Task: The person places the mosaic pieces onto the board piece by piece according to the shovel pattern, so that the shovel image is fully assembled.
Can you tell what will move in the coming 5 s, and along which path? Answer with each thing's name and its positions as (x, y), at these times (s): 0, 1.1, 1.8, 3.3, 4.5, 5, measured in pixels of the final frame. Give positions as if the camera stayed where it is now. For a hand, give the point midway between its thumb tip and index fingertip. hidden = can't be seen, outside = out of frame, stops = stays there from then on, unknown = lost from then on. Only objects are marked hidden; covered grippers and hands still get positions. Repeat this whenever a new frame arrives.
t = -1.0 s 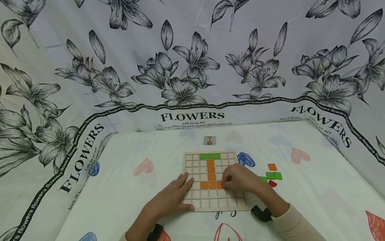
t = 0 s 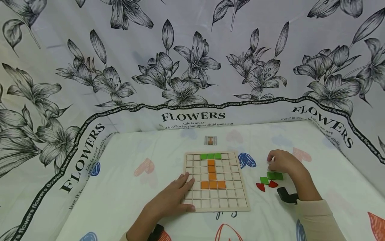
orange square tile: (271, 165) (264, 165) (252, 167) (223, 184) (214, 194) (214, 194)
right hand: (266, 167) (259, 169) (247, 172) (216, 191) (208, 200) (211, 195)

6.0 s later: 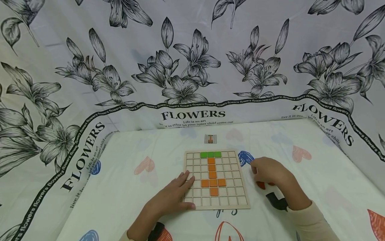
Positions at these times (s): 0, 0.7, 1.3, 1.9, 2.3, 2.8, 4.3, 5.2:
green square tile: (264, 178) (263, 178) (264, 179) (260, 177) (251, 177) (240, 180) (207, 191) (205, 187)
right hand: (253, 178) (259, 182) (260, 180) (258, 175) (248, 175) (236, 178) (203, 190) (201, 187)

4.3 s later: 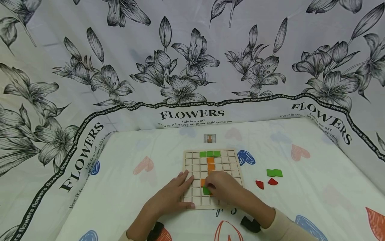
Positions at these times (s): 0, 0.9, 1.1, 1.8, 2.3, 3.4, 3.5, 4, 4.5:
right hand: (202, 190) (200, 187) (200, 187) (202, 196) (218, 194) (266, 175) (265, 175) stops

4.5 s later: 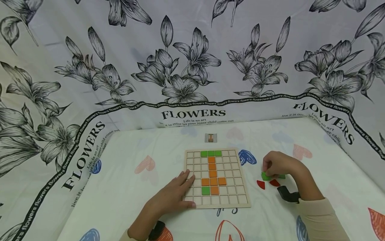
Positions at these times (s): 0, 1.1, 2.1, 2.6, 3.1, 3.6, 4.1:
green square tile: (266, 176) (246, 183) (227, 188) (223, 189) stops
right hand: (263, 176) (242, 182) (224, 187) (219, 188) (219, 189) (218, 193) (235, 182)

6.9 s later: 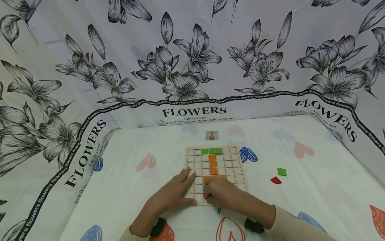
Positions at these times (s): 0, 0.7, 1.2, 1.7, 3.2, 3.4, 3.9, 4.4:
green square tile: (282, 172) (282, 172) (282, 172) (282, 172) (271, 174) (268, 174) (258, 178) (247, 182)
right hand: (203, 201) (213, 206) (267, 176) (277, 176) (268, 177) (265, 178) (256, 182) (245, 186)

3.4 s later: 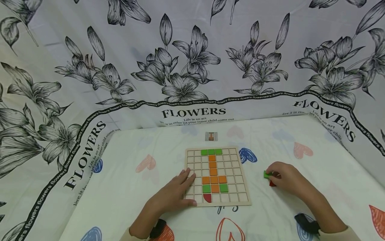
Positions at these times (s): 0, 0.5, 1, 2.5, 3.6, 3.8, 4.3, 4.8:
green square tile: (268, 175) (258, 179) (247, 182) hidden (216, 198) stops
red quarter-circle tile: (273, 184) (273, 184) (273, 184) (273, 184) (272, 185) (272, 186) (271, 184) (260, 186)
right hand: (264, 179) (255, 183) (244, 186) (210, 204) (266, 192) (266, 192) (264, 190) (253, 190)

